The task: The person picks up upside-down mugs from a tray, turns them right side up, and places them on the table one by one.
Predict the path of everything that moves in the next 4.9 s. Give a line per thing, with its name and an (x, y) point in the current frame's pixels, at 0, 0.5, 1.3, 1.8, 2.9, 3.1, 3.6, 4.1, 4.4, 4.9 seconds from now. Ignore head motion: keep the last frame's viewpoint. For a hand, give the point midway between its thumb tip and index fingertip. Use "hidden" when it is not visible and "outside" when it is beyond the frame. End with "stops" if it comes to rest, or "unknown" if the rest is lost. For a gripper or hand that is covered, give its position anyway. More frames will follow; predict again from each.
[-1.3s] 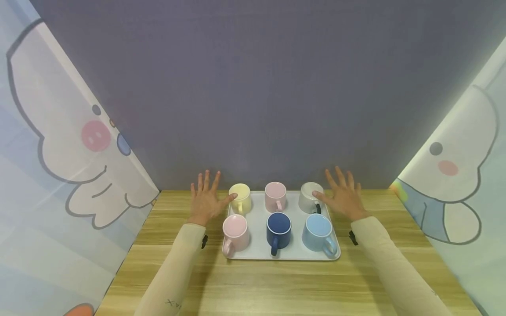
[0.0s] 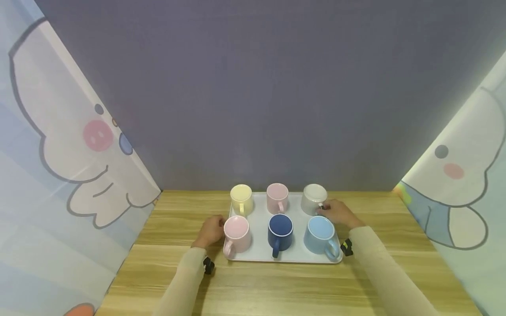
white mug with black handle: (314, 199) (313, 199) (315, 200) (317, 198) (313, 185) (311, 186) (307, 183) (307, 184) (304, 182) (300, 183)
left hand: (223, 230) (222, 233) (221, 233) (221, 233) (221, 232) (221, 232) (221, 232) (220, 233) (221, 229) (222, 212)
right hand: (322, 216) (321, 214) (325, 212) (327, 209) (325, 199) (323, 199) (320, 198) (321, 197) (319, 196) (315, 196)

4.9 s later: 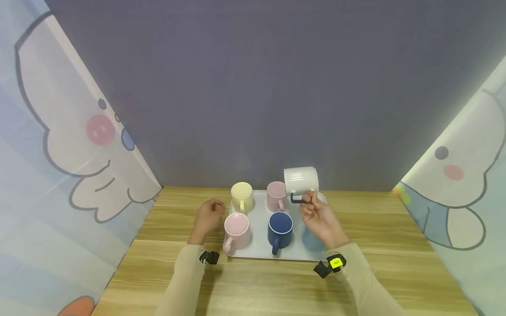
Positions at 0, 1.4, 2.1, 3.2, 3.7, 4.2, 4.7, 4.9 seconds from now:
white mug with black handle: (301, 181) (285, 184) (276, 184) (213, 187) (214, 195) stops
left hand: (223, 209) (276, 202) (267, 201) (212, 202) (211, 207) (212, 205) (218, 203) (230, 208)
right hand: (316, 194) (298, 202) (293, 207) (338, 236) stops

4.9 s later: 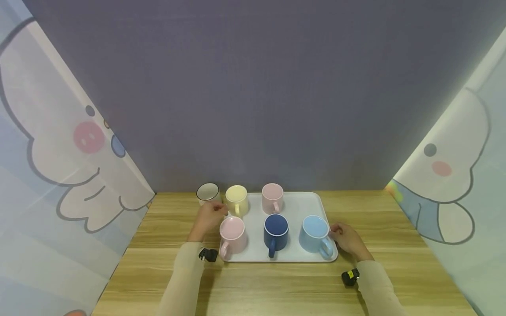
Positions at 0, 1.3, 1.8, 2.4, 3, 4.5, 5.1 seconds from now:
yellow mug: (237, 199) (236, 201) (236, 201) (237, 201) (237, 187) (249, 183) (249, 183)
left hand: (224, 212) (232, 219) (229, 216) (225, 212) (227, 198) (236, 192) (238, 196)

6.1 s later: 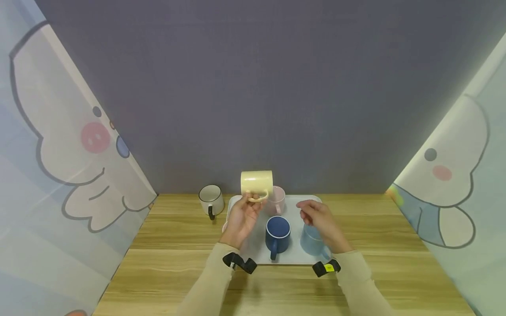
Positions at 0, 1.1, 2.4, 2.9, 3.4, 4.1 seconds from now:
yellow mug: (257, 183) (270, 187) (317, 185) (341, 193) (343, 201) (340, 199)
left hand: (248, 198) (261, 202) (222, 214) (220, 229) stops
right hand: (301, 209) (281, 201) (325, 203) (345, 208) stops

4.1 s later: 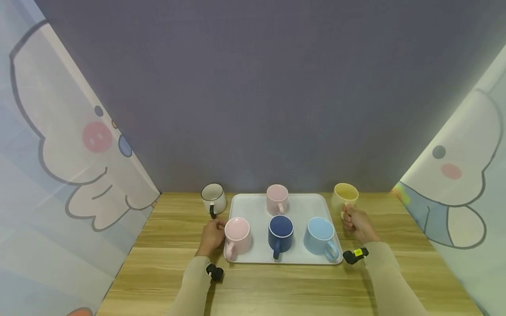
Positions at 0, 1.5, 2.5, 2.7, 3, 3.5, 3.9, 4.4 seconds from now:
right hand: (349, 210) (307, 189) (284, 211) (284, 211) (282, 212) (283, 213) (284, 209) (284, 201)

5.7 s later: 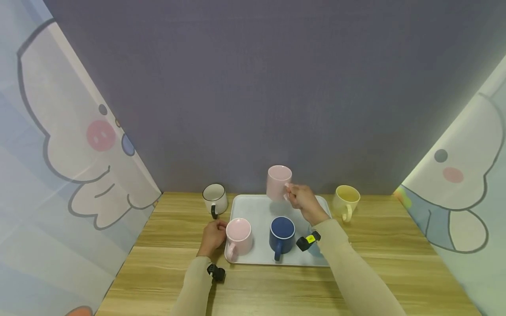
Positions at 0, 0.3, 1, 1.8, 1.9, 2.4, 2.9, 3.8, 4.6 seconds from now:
slim pink mug: (278, 183) (278, 179) (277, 176) (284, 173) (283, 173) (280, 173) (277, 174) (272, 175) (221, 178)
left hand: (223, 233) (224, 233) (223, 233) (223, 226) (224, 221) (259, 200) (269, 192) (264, 190) (215, 196)
right hand: (290, 191) (291, 187) (293, 188) (297, 188) (297, 188) (293, 189) (290, 192) (287, 197) (340, 225)

